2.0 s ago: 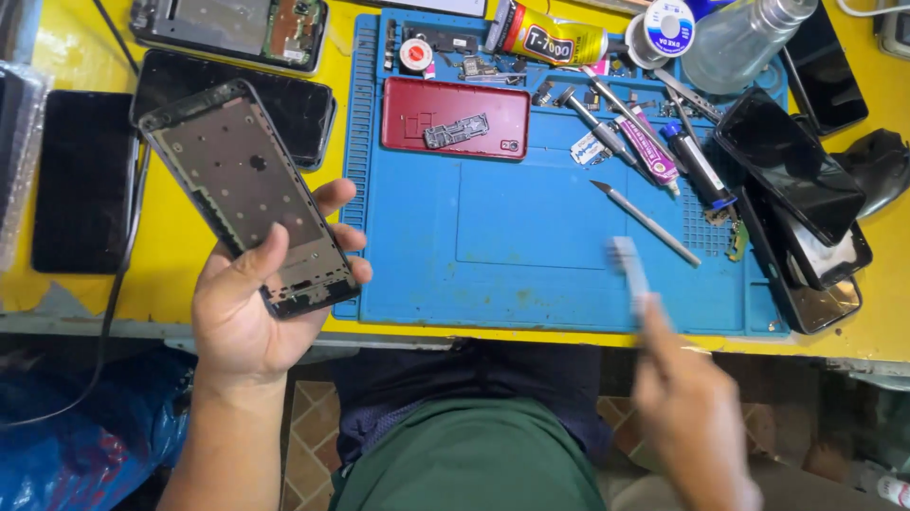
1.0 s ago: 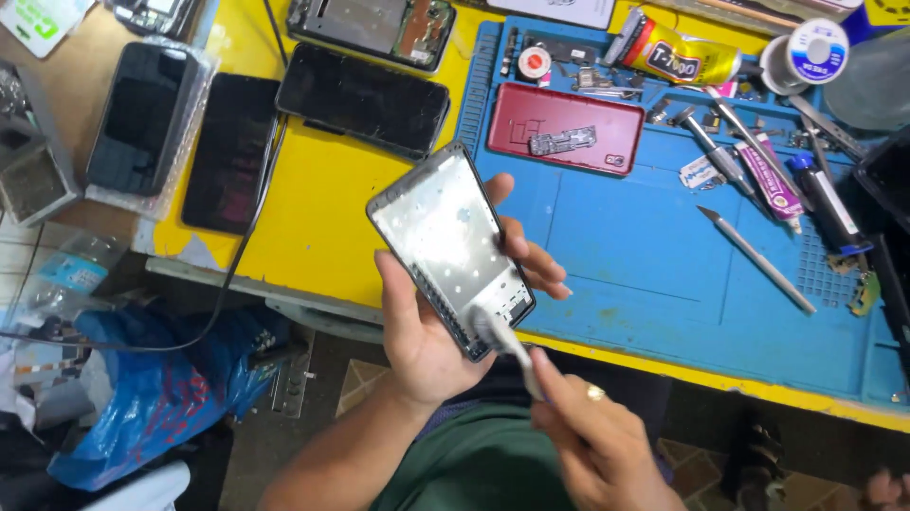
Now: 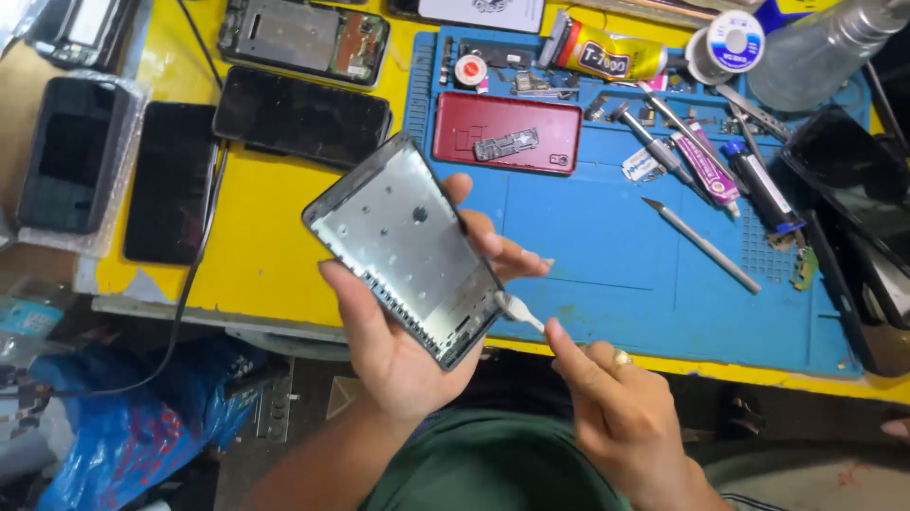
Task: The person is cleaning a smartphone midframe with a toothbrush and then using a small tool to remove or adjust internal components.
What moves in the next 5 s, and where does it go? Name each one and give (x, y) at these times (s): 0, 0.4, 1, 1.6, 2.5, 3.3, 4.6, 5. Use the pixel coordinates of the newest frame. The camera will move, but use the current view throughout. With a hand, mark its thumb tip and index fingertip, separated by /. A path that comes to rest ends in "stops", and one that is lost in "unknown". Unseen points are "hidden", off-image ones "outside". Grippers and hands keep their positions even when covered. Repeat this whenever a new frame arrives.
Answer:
smartphone midframe: (405, 251) (427, 156) (457, 8) (429, 35) (400, 43) (405, 33) (554, 144) (535, 274)
white and blue toothbrush: (537, 325) (530, 306) (599, 149) (568, 189) (549, 211) (612, 179) (742, 108) (732, 148)
left hand: (322, 277)/(457, 181) (339, 148)/(491, 90) outside (355, 17)/outside (326, 54)/outside (324, 42)/outside (542, 111)/(606, 147) (544, 238)/(564, 241)
right hand: (570, 384)/(540, 342) (598, 329)/(557, 287) (615, 141)/(598, 98) (593, 160)/(574, 139) (552, 200)/(535, 184) (601, 164)/(591, 149) (746, 90)/(752, 55) (724, 158)/(727, 127)

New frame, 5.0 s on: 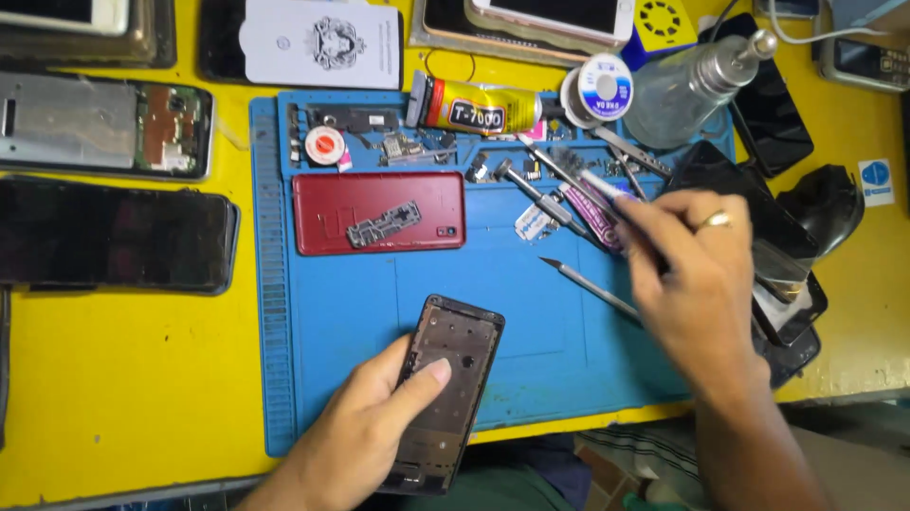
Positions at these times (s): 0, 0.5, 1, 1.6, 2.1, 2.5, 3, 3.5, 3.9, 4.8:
smartphone midframe: (442, 395) (469, 373) (453, 358) (449, 351) stops
silver craft knife: (604, 297) (589, 293) (504, 368) (482, 360) (489, 377) (481, 364) (477, 353) (476, 354) (476, 341) (473, 330)
left hand: (444, 360)/(470, 338) (462, 395)/(473, 340) (413, 424)/(404, 355) (427, 420)/(410, 304) (428, 428)/(409, 301) (428, 413)/(412, 299) stops
right hand: (618, 233)/(617, 203) (566, 303)/(554, 279) (485, 398)/(462, 378) (451, 386)/(443, 370) (453, 401)/(447, 386) (445, 385)/(442, 368) (445, 376)/(441, 360) (443, 376)/(440, 357) (441, 369)/(438, 351) (440, 356)/(435, 339)

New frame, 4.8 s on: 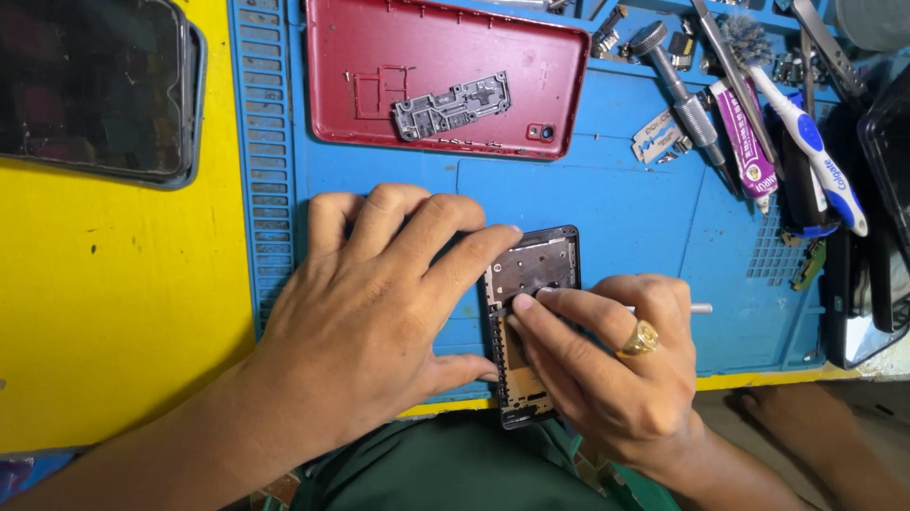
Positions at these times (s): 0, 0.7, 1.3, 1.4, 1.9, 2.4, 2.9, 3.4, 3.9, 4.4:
silver craft knife: (601, 309) (601, 309) (607, 282) (609, 288) (606, 257) (604, 256) (607, 258) (613, 270) (617, 339) (614, 330)
left hand: (483, 383)/(505, 237) (479, 382)/(504, 232) (482, 349)/(510, 239) (483, 344)/(511, 238) (484, 341)/(509, 238) (480, 344)/(509, 238) (482, 342)/(510, 238) (488, 342)/(512, 241) (479, 342)/(518, 235) (480, 345)/(518, 236)
right hand: (526, 327)/(523, 303) (528, 325)/(526, 300) (522, 294)/(520, 270) (524, 302)/(522, 277) (523, 276)/(520, 251) (521, 267)/(518, 244) (520, 253)/(517, 237) (520, 276)/(518, 258) (529, 348)/(532, 330) (529, 336)/(532, 319)

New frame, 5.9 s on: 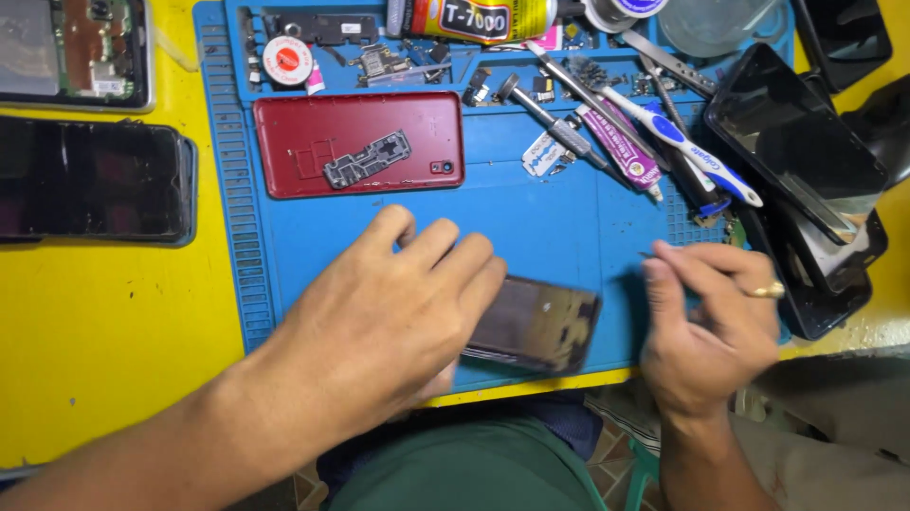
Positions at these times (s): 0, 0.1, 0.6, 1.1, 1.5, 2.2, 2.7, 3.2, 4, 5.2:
smartphone midframe: (509, 322) (507, 311) (505, 298) (489, 287) (490, 290) (489, 291) (487, 293) (492, 294) stops
silver craft knife: (648, 255) (658, 259) (598, 282) (534, 306) (513, 314) (509, 317) (502, 316) (500, 316) (504, 314) (514, 308)
left hand: (460, 335)/(468, 295) (465, 349)/(468, 288) (505, 376)/(492, 280) (327, 288)/(303, 274) (419, 352)/(425, 307) (413, 342)/(421, 307) (404, 331)/(417, 309) (419, 320)/(417, 306) (416, 319)/(418, 305) (431, 354)/(428, 330)
right hand: (646, 251)/(661, 244) (655, 252)/(670, 243) (544, 315)/(542, 316) (486, 330)/(486, 314) (470, 347)/(461, 328) (462, 347)/(465, 331) (456, 343)/(456, 330) (453, 345)/(455, 331) (454, 349)/(455, 333) (462, 343)/(467, 328)

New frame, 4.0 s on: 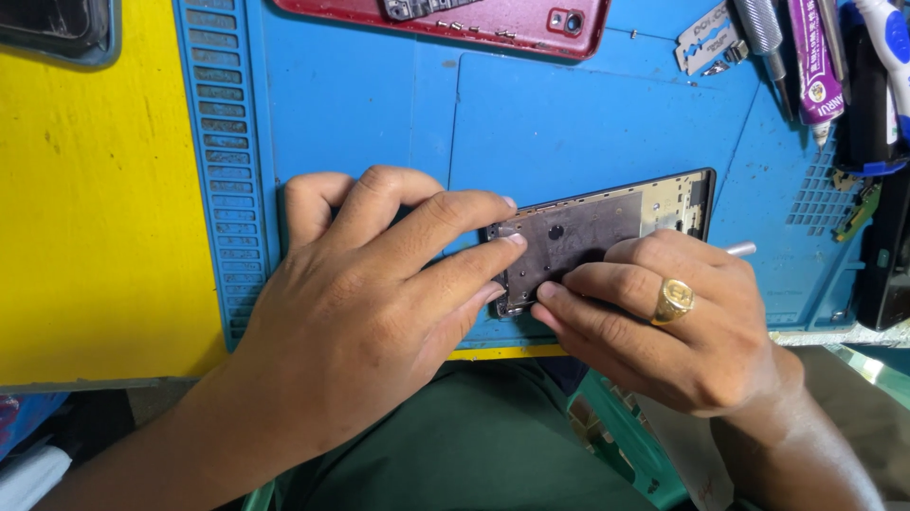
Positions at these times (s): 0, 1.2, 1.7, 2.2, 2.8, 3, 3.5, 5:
silver craft knife: (633, 278) (650, 272) (671, 284) (568, 388) (652, 286) (639, 283) (628, 279) (625, 256)
left hand: (495, 263)/(508, 246) (516, 317)/(523, 285) (507, 334)/(495, 338) (474, 425)/(451, 407) (489, 344)/(450, 240) (502, 345)/(499, 215) stops
right hand: (542, 311)/(548, 290) (559, 308)/(568, 287) (588, 302)/(594, 288) (534, 440)/(497, 389) (601, 305)/(564, 275) (555, 308)/(548, 275) (542, 289)/(535, 266) (540, 270)/(535, 247)

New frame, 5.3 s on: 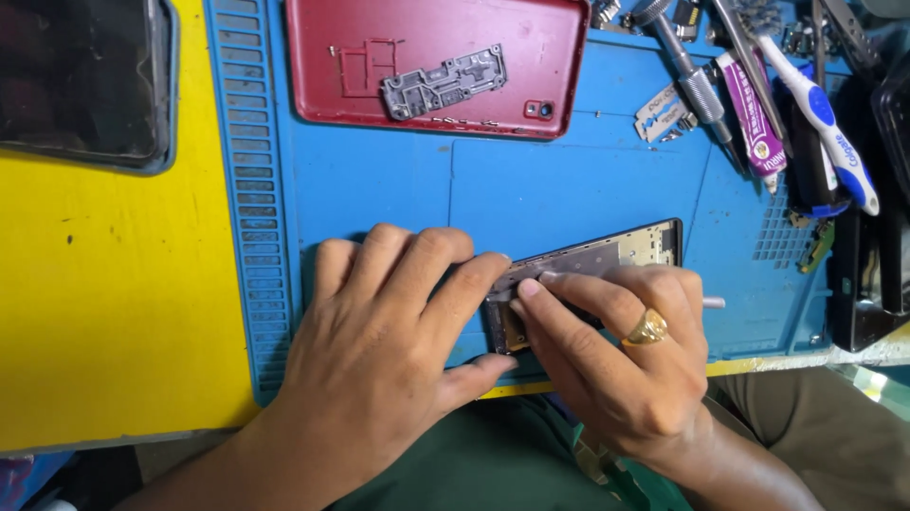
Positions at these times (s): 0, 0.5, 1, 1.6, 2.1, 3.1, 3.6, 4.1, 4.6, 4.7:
silver craft knife: (607, 299) (609, 302) (606, 293) (610, 289) (615, 285) (606, 299) (623, 325) stops
right hand: (534, 310)/(526, 290) (533, 310)/(527, 293) (532, 300)/(525, 282) (533, 295)/(527, 278) (533, 296)/(527, 277) (527, 282)/(531, 269) (535, 327)/(532, 306) (540, 345)/(542, 323) stops

